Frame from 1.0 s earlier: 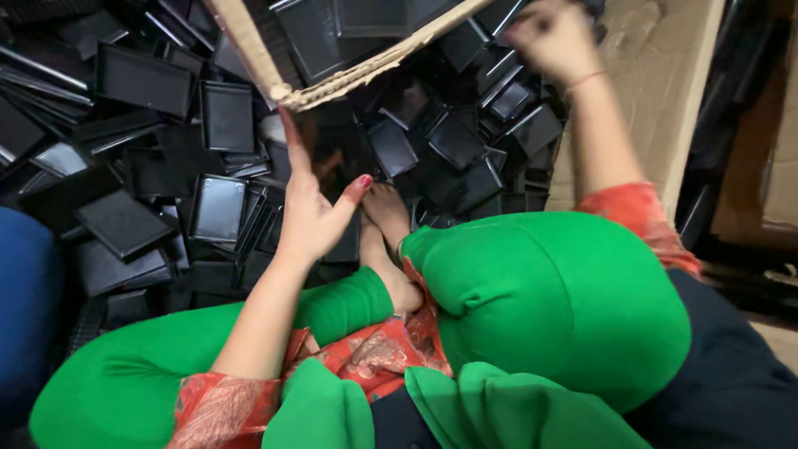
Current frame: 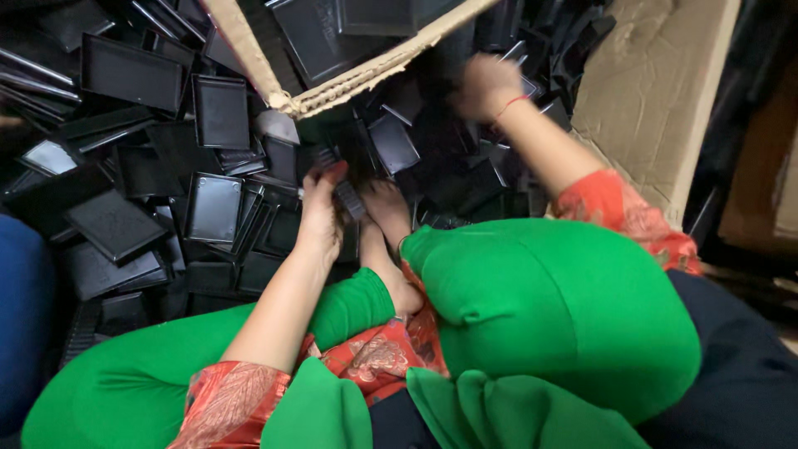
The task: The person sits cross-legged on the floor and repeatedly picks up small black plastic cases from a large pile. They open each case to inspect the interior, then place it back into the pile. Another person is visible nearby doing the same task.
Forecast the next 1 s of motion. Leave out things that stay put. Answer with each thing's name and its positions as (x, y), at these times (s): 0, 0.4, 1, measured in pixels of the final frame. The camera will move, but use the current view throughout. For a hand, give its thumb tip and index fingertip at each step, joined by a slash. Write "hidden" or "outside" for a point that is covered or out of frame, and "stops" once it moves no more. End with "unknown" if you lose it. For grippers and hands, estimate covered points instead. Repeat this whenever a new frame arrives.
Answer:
black ribbed plastic case: (340, 183) (345, 188) (356, 164)
left hand: (339, 169)/(333, 159) (349, 177)/(341, 165) (349, 144)/(365, 138)
right hand: (439, 104)/(448, 89) (469, 77)/(486, 38) (417, 139)/(391, 105)

